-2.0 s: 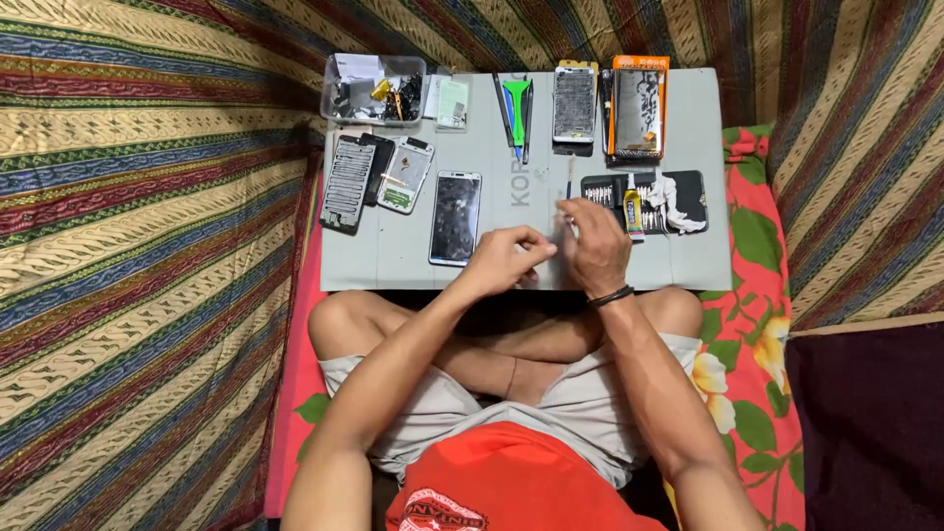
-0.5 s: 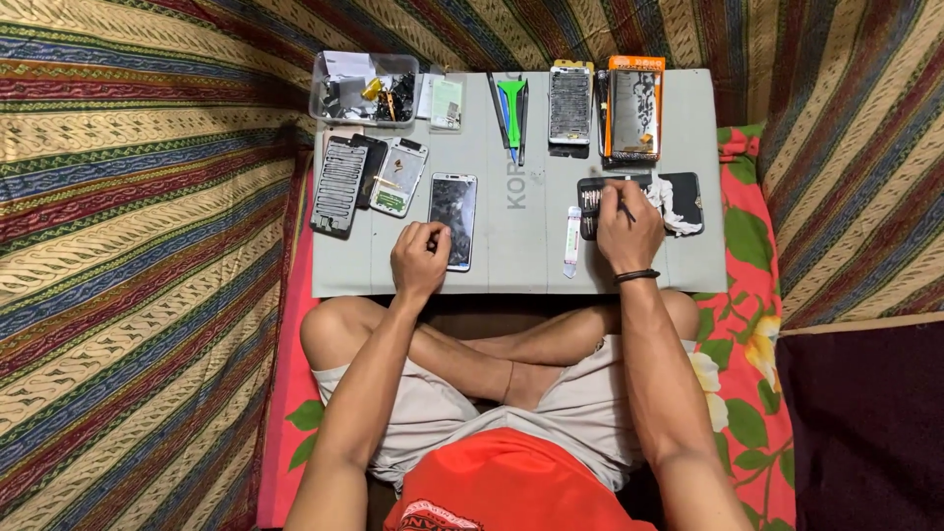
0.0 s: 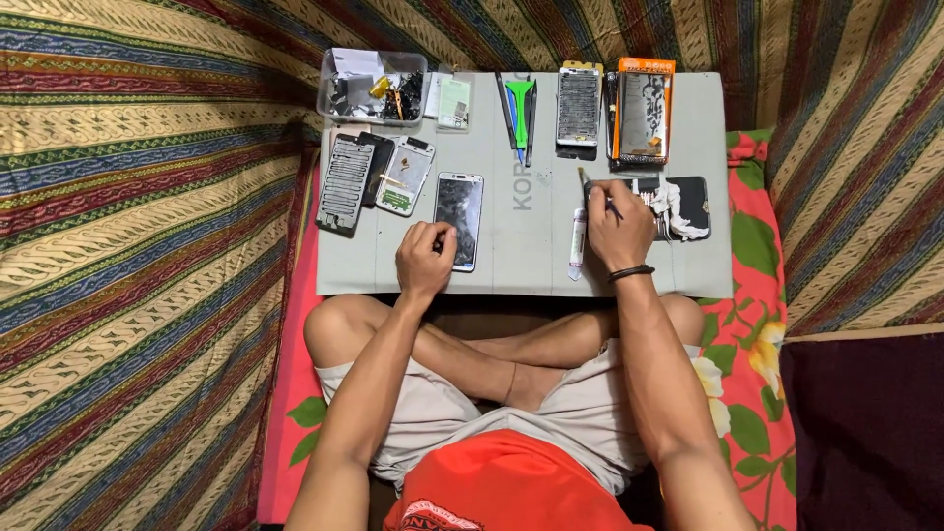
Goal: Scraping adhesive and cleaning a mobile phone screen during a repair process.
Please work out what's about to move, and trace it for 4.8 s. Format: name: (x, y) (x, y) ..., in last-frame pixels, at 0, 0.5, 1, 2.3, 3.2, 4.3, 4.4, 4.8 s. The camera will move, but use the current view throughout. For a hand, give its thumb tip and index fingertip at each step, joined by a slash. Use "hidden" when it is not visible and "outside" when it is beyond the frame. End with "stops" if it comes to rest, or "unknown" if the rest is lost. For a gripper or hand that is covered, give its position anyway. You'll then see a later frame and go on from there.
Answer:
thin black-handled brush: (602, 195) (586, 186) (582, 172) (566, 186) (559, 191) (566, 191) (559, 198) (570, 195)
right hand: (600, 191)/(596, 192) (584, 183)/(580, 182) (577, 169)/(570, 167) (561, 177)/(557, 188) (551, 186)/(544, 193) (563, 190)/(559, 193) (548, 193)/(547, 196) (560, 191)/(556, 194)

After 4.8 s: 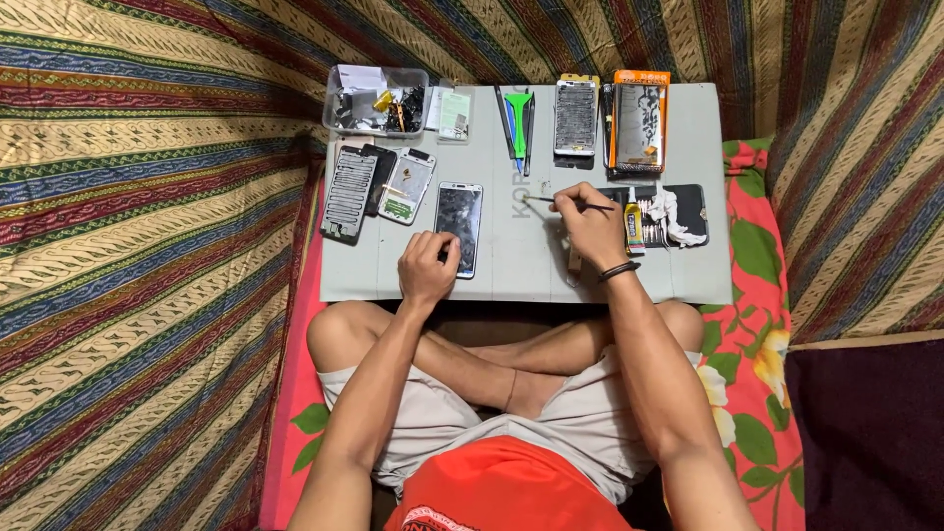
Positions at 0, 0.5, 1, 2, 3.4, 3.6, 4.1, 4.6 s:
thin black-handled brush: (569, 204) (572, 214) (580, 200) (587, 198) (594, 210) (592, 223) (604, 208) (613, 195)
right hand: (559, 200)/(555, 202) (560, 216)/(557, 218) (573, 201)/(569, 201) (572, 198)/(572, 193) (588, 214)/(582, 213) (586, 225)/(584, 229) (597, 212)/(590, 212) (606, 198)/(597, 200)

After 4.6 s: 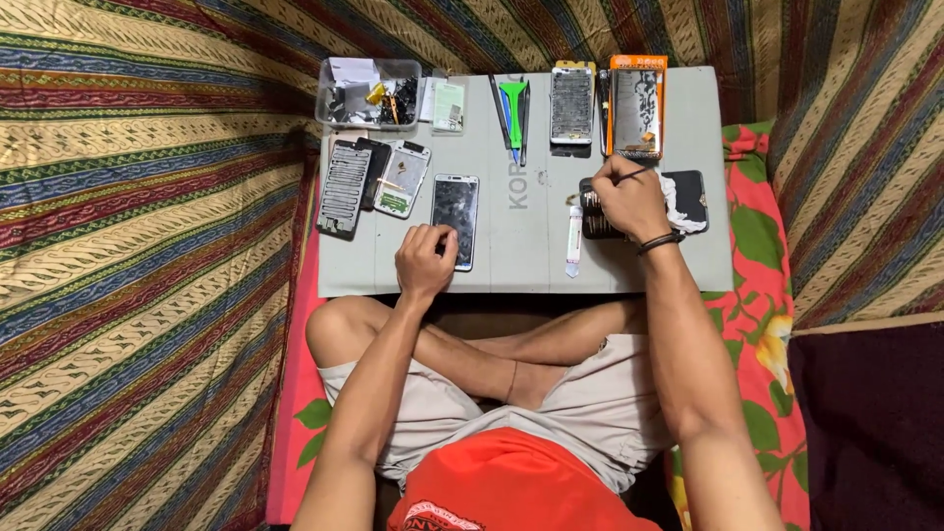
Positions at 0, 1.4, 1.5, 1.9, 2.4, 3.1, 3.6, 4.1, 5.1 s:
thin black-handled brush: (611, 183) (614, 176) (609, 177) (610, 176) (598, 181) (596, 178) (603, 184) (595, 184) (583, 181)
right hand: (604, 186)/(594, 188) (607, 182)/(600, 180) (602, 182)/(592, 180) (600, 179)/(592, 177) (591, 184)/(585, 183) (585, 182)/(579, 180) (600, 181)/(595, 180) (590, 183)/(589, 184) (577, 181)/(575, 181)

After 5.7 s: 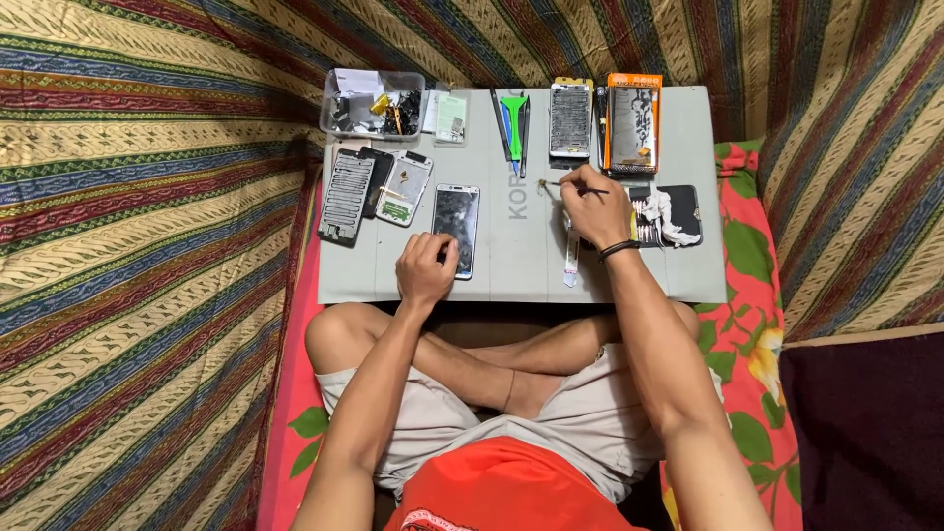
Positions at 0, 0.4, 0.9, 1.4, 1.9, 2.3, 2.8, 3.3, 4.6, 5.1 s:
thin black-handled brush: (575, 187) (575, 184) (572, 183) (578, 186) (583, 189) (592, 195) (597, 199) (592, 205) (589, 202) (553, 208)
right hand: (568, 187)/(565, 186) (567, 187)/(561, 183) (567, 184)/(560, 183) (574, 188)/(567, 188) (578, 189)/(569, 187) (587, 194)/(579, 193) (594, 200)/(586, 197) (590, 204)/(581, 202) (584, 201)/(579, 200) (540, 206)/(539, 205)

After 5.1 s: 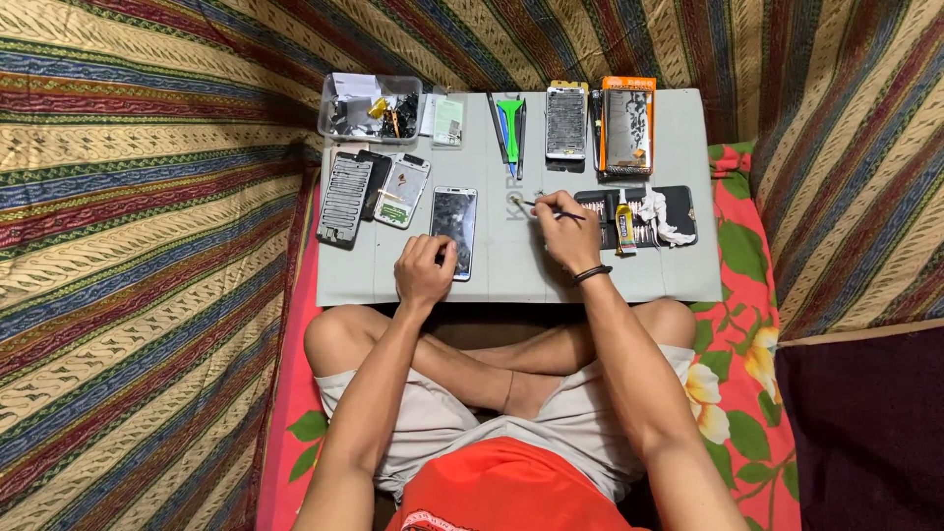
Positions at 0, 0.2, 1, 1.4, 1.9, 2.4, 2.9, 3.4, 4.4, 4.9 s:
thin black-handled brush: (552, 209) (558, 209) (563, 207) (572, 209) (584, 211) (585, 199) stops
right hand: (538, 207)/(537, 207) (551, 206)/(548, 206) (557, 203)/(554, 203) (565, 208)/(562, 207) (573, 211)/(568, 208) (579, 205)/(570, 201) (569, 205)/(562, 200) (568, 198)/(566, 196) (575, 190)/(571, 190) (574, 200)/(568, 196)

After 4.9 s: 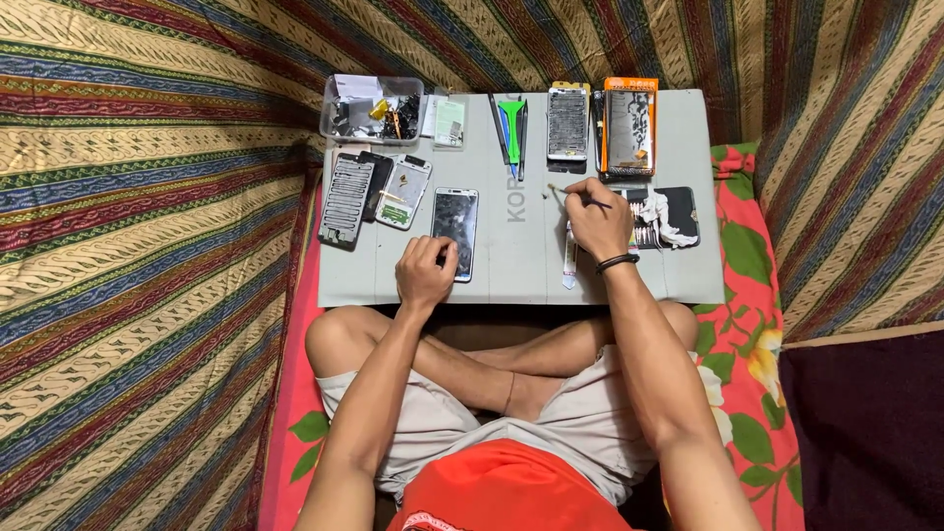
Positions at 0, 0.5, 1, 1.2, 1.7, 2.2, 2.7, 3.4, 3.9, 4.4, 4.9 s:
thin black-handled brush: (580, 196) (571, 196) (589, 196) (593, 200) (590, 215) (592, 225) (568, 226) stops
right hand: (574, 199)/(568, 195) (565, 199)/(557, 194) (582, 198)/(576, 192) (583, 199)/(578, 195) (590, 218)/(579, 208) (611, 230)/(583, 215) (545, 227)/(554, 202) (542, 227)/(547, 202) (543, 224)/(546, 200) (565, 197)/(548, 185) (441, 165)/(430, 139)

